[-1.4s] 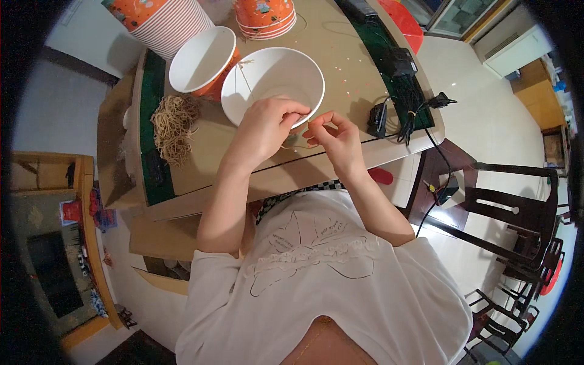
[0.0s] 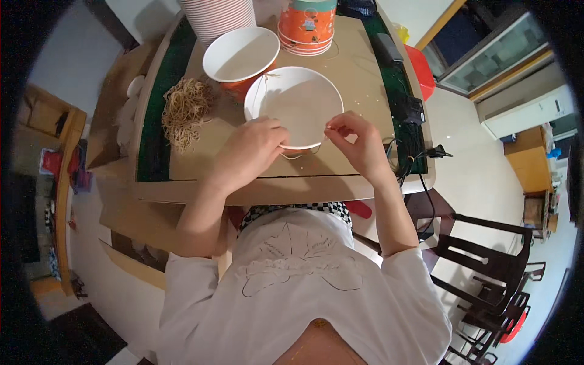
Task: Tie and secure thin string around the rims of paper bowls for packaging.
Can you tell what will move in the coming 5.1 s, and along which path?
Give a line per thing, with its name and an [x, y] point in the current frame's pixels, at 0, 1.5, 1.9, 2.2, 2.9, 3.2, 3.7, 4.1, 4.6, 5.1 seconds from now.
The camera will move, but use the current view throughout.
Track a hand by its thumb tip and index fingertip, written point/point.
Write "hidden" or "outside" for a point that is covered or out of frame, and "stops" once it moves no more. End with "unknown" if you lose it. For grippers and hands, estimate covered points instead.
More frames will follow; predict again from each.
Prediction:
orange paper bowl: [294, 108] [300, 119] [300, 119] [302, 116] [299, 116] stops
piece of thin twine: [306, 153] [339, 142] [335, 146] [342, 133] [337, 141] [339, 142] [344, 141] [339, 142] stops
left hand: [280, 152]/[285, 139] [332, 138]/[328, 137] [320, 145]/[317, 149] [331, 145]/[327, 145] [337, 128]/[338, 137] [337, 130]/[336, 137] [343, 134]/[339, 140] [337, 137]/[335, 139] [330, 142]/[327, 137] [329, 138]/[326, 134]
right hand: [328, 133]/[331, 128] [348, 138]/[347, 135] [350, 131]/[347, 129] [347, 134]/[344, 132] [343, 141]/[342, 132] [343, 144]/[343, 134] [346, 143]/[349, 138] [344, 143]/[345, 135] [342, 139]/[341, 137] [339, 140]/[340, 139]

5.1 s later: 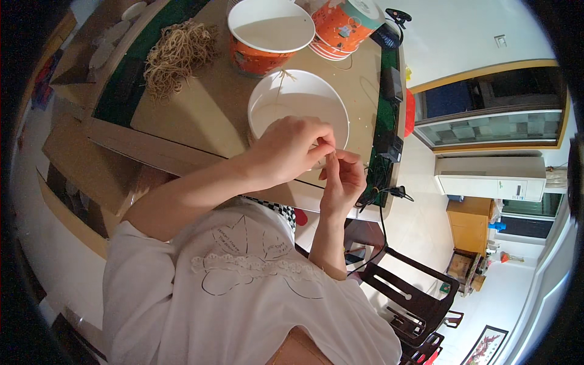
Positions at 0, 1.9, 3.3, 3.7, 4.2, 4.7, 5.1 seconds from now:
orange paper bowl: [298, 112] [297, 121] [296, 139] [282, 129] [293, 139] [291, 137] [293, 131]
piece of thin twine: [333, 151] [333, 143] [353, 152] [351, 140] [283, 92] [300, 91] hidden
left hand: [327, 149]/[325, 144] [328, 135]/[327, 130] [361, 136]/[357, 134] [368, 153]/[368, 149] [262, 88]/[258, 92] [269, 86]/[268, 93] [259, 101]/[261, 104]
right hand: [331, 153]/[332, 152] [333, 149]/[337, 147] [339, 170]/[345, 166] [345, 145]/[355, 131] [350, 122]/[350, 116] [337, 112]/[327, 112] [325, 138]/[319, 122]

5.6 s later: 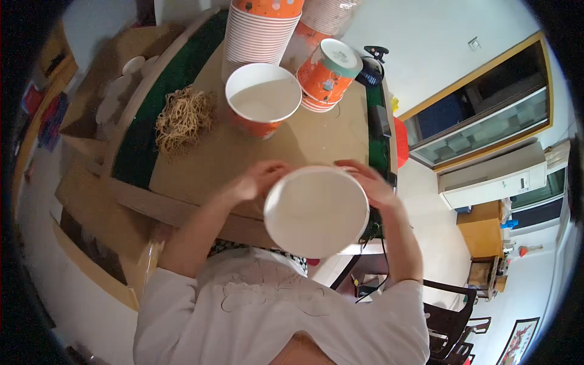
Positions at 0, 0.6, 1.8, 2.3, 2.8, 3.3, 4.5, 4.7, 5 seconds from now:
orange paper bowl: [316, 210] [345, 52] [326, 74] stops
orange paper bowl: [263, 99] [263, 99] [296, 148] [297, 150] [297, 150] [297, 150] [281, 153] [287, 164] [288, 162]
piece of thin twine: hidden hidden hidden [168, 62] [214, 140] [269, 218] [287, 181] [313, 179] [308, 182]
left hand: [285, 172]/[292, 172] [253, 164]/[256, 163] [200, 143]/[199, 143] unknown
right hand: [349, 174]/[339, 164] [366, 59]/[368, 40] [306, 193]/[303, 177] [341, 200]/[341, 192] [353, 203]/[354, 193] [258, 233]/[267, 202] [293, 181]/[293, 182] [311, 179]/[313, 178] [307, 185]/[311, 182]

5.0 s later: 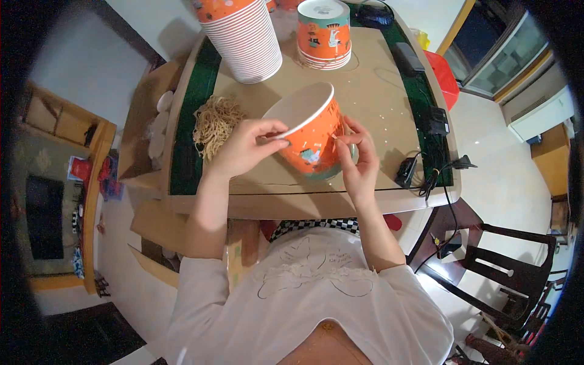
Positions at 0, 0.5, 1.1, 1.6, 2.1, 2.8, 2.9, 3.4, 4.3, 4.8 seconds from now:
orange paper bowl: [307, 129] [306, 115] [289, 106] [292, 106] [295, 108] [295, 108] [295, 108] [295, 107] [298, 119] [299, 112]
piece of thin twine: [335, 141] [332, 129] [316, 159] [312, 158] [329, 159] [325, 160] [327, 153] [325, 163] [329, 134] [322, 141]
left hand: [286, 146]/[288, 137] [283, 125]/[281, 116] [311, 132]/[309, 127] [314, 136]/[316, 127] [324, 149]/[317, 150] [322, 158]/[317, 155] [319, 143]/[319, 138] [314, 130]/[321, 125] [317, 122]/[314, 118] [317, 158]/[313, 150]
right hand: [336, 145]/[338, 141] [340, 129]/[341, 128] [322, 144]/[324, 141] [321, 154]/[322, 150] [331, 160]/[332, 159] [326, 164]/[327, 163] [329, 153]/[330, 153] [326, 134]/[328, 133] [335, 127]/[335, 115] [320, 130]/[323, 129]

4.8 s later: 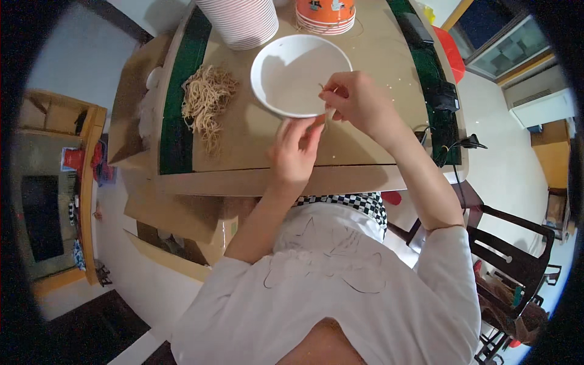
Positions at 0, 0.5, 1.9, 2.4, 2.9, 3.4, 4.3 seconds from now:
orange paper bowl: [300, 77] [300, 79] [297, 88] [294, 94] stops
piece of thin twine: [327, 109] [325, 115] [328, 115] [329, 120] [330, 116] [329, 121] [328, 121]
left hand: [321, 128]/[316, 119] [322, 132]/[315, 125] [320, 123]/[319, 119] [325, 114]/[324, 122] [325, 115]/[327, 122] [321, 124]/[322, 121] [320, 120]/[323, 118]
right hand: [325, 97]/[327, 95] [328, 98]/[330, 95] [332, 113]/[329, 109] [335, 123]/[335, 117] [336, 133]/[339, 113] [334, 128]/[338, 121] [333, 130]/[338, 120]

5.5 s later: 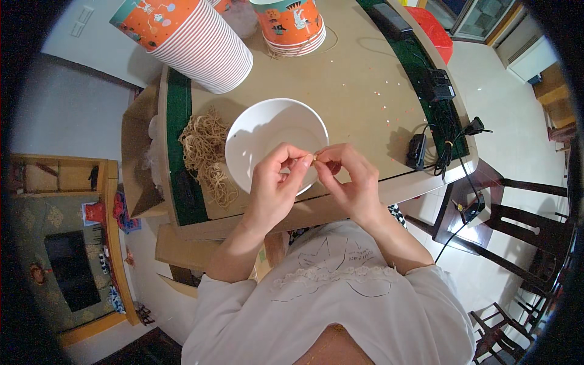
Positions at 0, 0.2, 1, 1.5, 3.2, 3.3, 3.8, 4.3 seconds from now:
orange paper bowl: [276, 144] [276, 144] [277, 144] [278, 144] [280, 142] [279, 143] [279, 136] [289, 124]
piece of thin twine: [315, 158] [316, 156] [315, 159] [315, 160] [321, 160] [322, 161] [303, 153] [286, 154]
left hand: [308, 159]/[310, 160] [309, 160]/[310, 158] [305, 159]/[306, 153] [306, 161]/[307, 157] [311, 164]/[309, 161] [312, 164]/[311, 160] [282, 151]/[283, 147] [252, 150]/[250, 147]
right hand: [320, 166]/[323, 158] [321, 165]/[323, 157] [323, 164]/[323, 155] [322, 165]/[325, 159] [331, 165]/[330, 159] [334, 164]/[333, 158] [328, 162]/[321, 153] [331, 156]/[327, 150]

